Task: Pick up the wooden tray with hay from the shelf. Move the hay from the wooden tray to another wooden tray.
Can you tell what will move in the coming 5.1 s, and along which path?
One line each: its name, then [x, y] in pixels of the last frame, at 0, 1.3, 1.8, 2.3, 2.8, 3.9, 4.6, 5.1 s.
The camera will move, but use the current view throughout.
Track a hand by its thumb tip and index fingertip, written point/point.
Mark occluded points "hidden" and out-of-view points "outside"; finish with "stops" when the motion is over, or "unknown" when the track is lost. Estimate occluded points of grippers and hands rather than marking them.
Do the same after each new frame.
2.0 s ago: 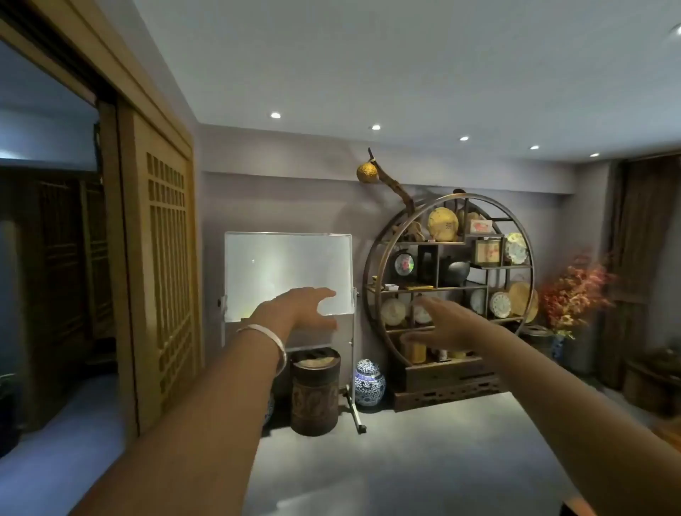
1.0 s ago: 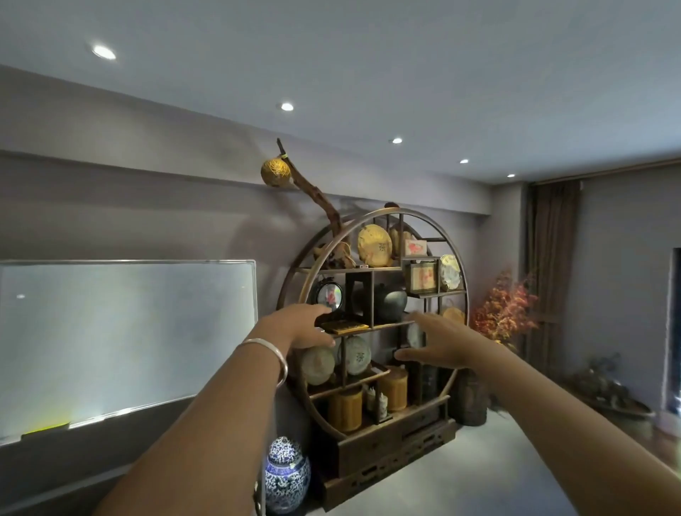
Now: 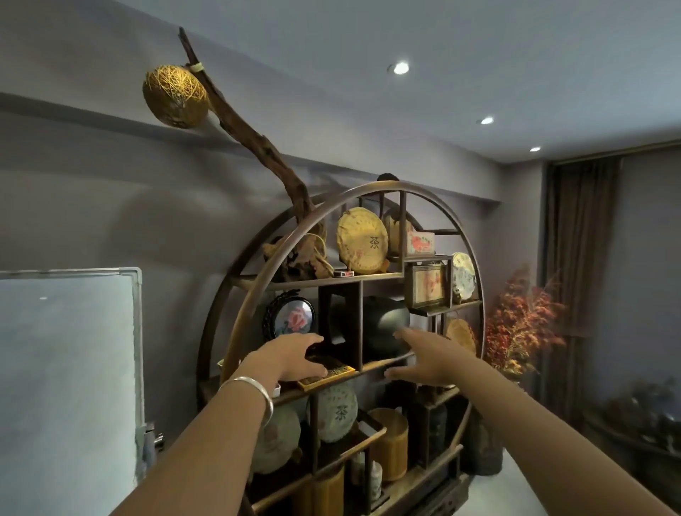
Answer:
square wooden tray: [328, 372] [328, 372] [318, 368] [326, 375] [327, 381] [324, 390] [310, 415] outside
hay (dried tea leaves): [329, 369] [329, 369] [321, 363] [328, 369] [329, 375] [326, 384] [316, 407] outside
left hand: [326, 370]/[324, 335] [308, 374]/[304, 377] [304, 378]/[301, 379] [311, 389]/[309, 388] [317, 393]/[314, 391] [301, 400]/[310, 406] [305, 437]/[316, 443] outside
right hand: [386, 371]/[393, 329] [353, 363]/[354, 362] [348, 365]/[347, 369] [357, 375]/[356, 376] [353, 368]/[350, 381] [349, 374]/[349, 378] [331, 388]/[325, 398] [360, 486]/[368, 509]

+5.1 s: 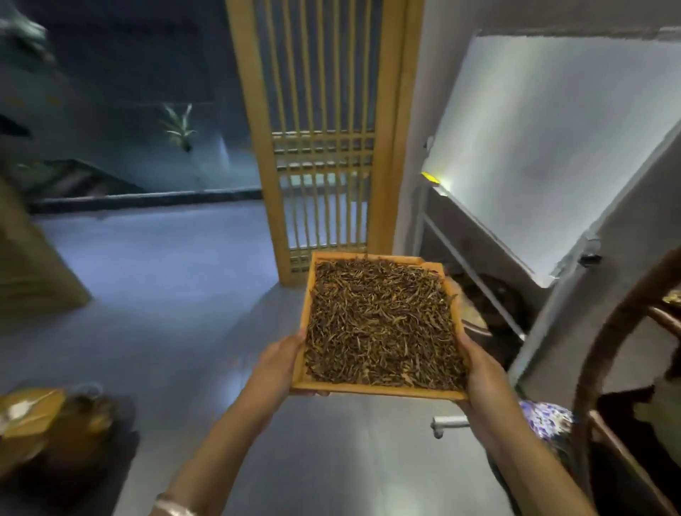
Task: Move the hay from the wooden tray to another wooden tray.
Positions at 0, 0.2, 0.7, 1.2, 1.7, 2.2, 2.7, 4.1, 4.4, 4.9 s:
square wooden tray: [382, 323] [254, 330] outside outside outside outside outside outside outside outside
hay (dried tea leaves): [382, 323] [254, 330] outside outside outside outside outside outside outside outside
left hand: [303, 330]/[321, 357] [165, 365]/[195, 383] outside outside unknown
right hand: [455, 334]/[429, 333] [332, 316]/[304, 320] [32, 348]/[1, 370] outside outside outside outside outside outside outside

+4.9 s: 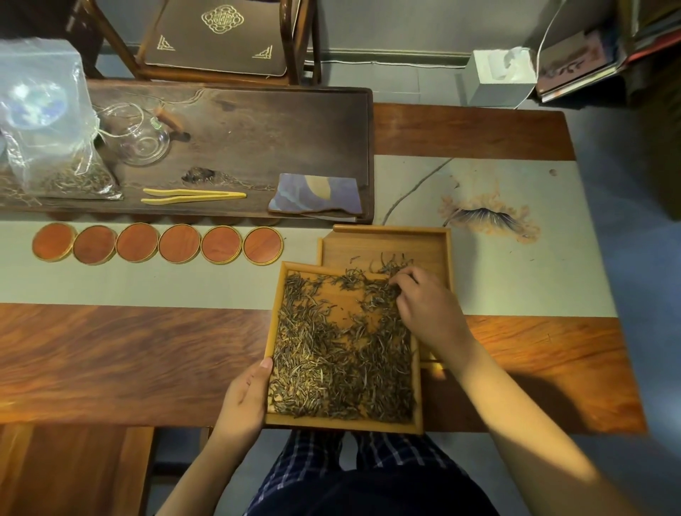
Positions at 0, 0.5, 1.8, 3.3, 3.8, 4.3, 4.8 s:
square wooden tray: [345, 347] [348, 348] [352, 347] [352, 350] [347, 351] [343, 350] [342, 360]
hay (dried tea leaves): [344, 353] [340, 361] [353, 356] [360, 357] [359, 357] [364, 348] [385, 308]
left hand: [269, 359]/[285, 375] [270, 361]/[297, 365] [274, 362]/[302, 366] [275, 364]/[303, 368] [269, 365]/[299, 366] [262, 362]/[291, 364] [260, 372]/[290, 377]
right hand: [403, 293]/[393, 281] [345, 315]/[339, 297] [358, 354]/[348, 332] [399, 323]/[389, 312] [415, 291]/[404, 285] [396, 333]/[387, 314] [422, 293]/[407, 288]

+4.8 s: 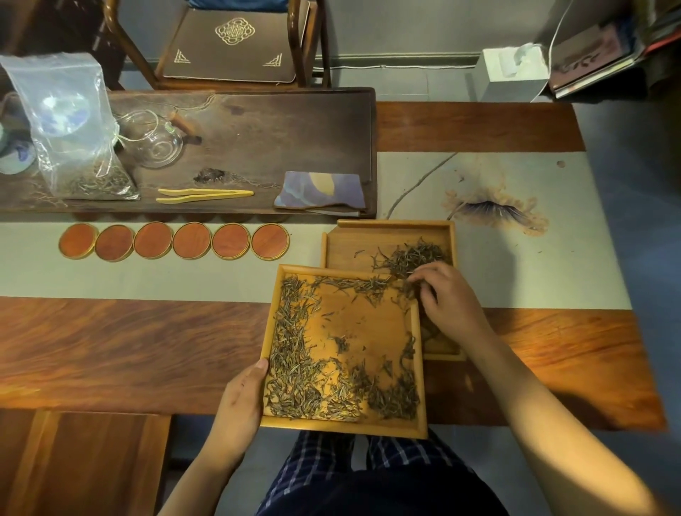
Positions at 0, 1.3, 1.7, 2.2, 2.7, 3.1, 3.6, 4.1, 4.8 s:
hay (dried tea leaves): [388, 300] [400, 279] [413, 274] [412, 275] [411, 269] [416, 273] [414, 274] [414, 264] [417, 270]
right hand: [425, 284]/[410, 280] [408, 295]/[395, 284] [329, 320]/[323, 301] [356, 319]/[351, 299] [411, 300]/[406, 289] [332, 324]/[328, 297] [347, 324]/[343, 300] [406, 299]/[405, 289] [360, 321]/[361, 289]

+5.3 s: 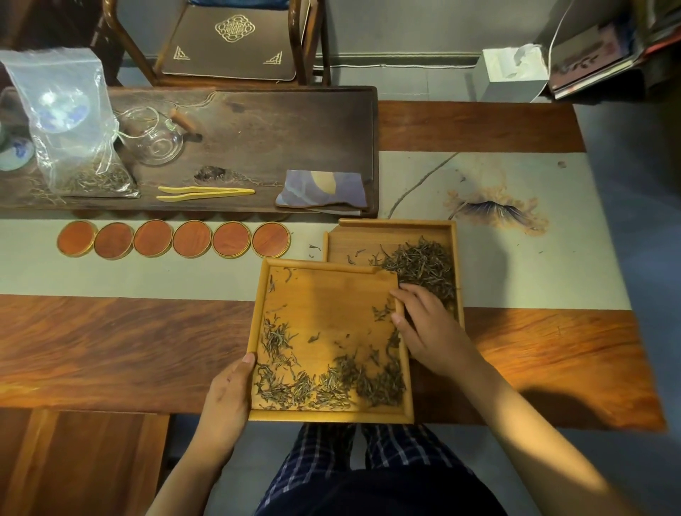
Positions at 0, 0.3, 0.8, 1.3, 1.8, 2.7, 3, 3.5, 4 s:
square wooden tray: [331, 340] [330, 333] [337, 324] [339, 334] [340, 336] [337, 342] [335, 340] [336, 341] [330, 341]
hay (dried tea leaves): [420, 269] [423, 266] [427, 282] [421, 274] [420, 267] [420, 267] [421, 273] [421, 277] [418, 264]
left hand: [250, 354]/[278, 362] [246, 348]/[274, 360] [254, 337]/[282, 348] [257, 342]/[283, 357] [256, 348]/[282, 365] [253, 354]/[277, 369] [252, 352]/[274, 371] [254, 352]/[274, 371] [248, 353]/[272, 375]
right hand: [394, 311]/[392, 291] [396, 311]/[390, 292] [373, 409]/[365, 374] [382, 329]/[384, 302] [398, 315]/[397, 291] [394, 310]/[398, 277] [372, 330]/[372, 294] [345, 336]/[344, 295] [397, 304]/[398, 285]

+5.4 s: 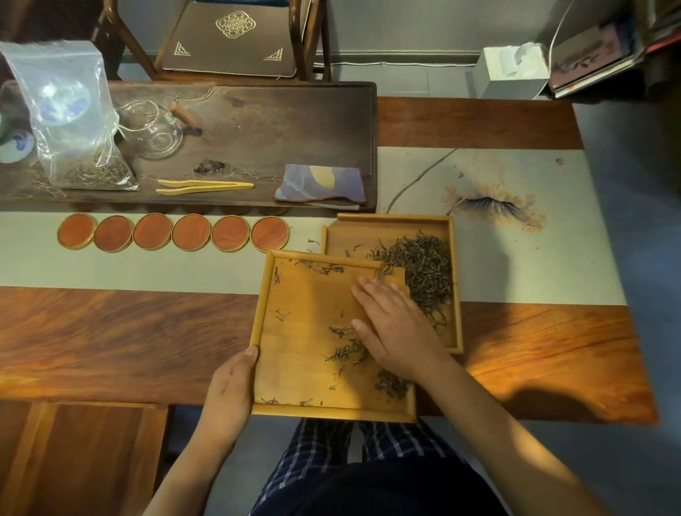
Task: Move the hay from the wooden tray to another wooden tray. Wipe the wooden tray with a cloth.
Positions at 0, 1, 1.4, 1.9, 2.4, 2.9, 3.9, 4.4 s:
square wooden tray: [334, 335] [322, 322] [313, 316] [320, 313] [373, 314] [383, 325] [366, 318] [372, 318]
hay (dried tea leaves): [419, 269] [418, 283] stops
folded blue-purple cloth: [320, 183] [320, 183] [309, 185] [332, 182] [338, 287] [346, 283] [377, 285] [310, 289]
left hand: [252, 347]/[272, 363] [236, 334]/[260, 356] [225, 329]/[255, 338] [237, 322]/[259, 347] [286, 316]/[319, 337] [296, 331]/[328, 345] [285, 325]/[313, 343] [286, 324]/[299, 357]
right hand: [354, 317]/[355, 282] [319, 197]/[327, 176] [297, 209]/[297, 183] [312, 169]/[318, 163] [322, 247]/[327, 234] [335, 259]/[342, 252] [371, 249]/[376, 247] [303, 260]/[309, 257]

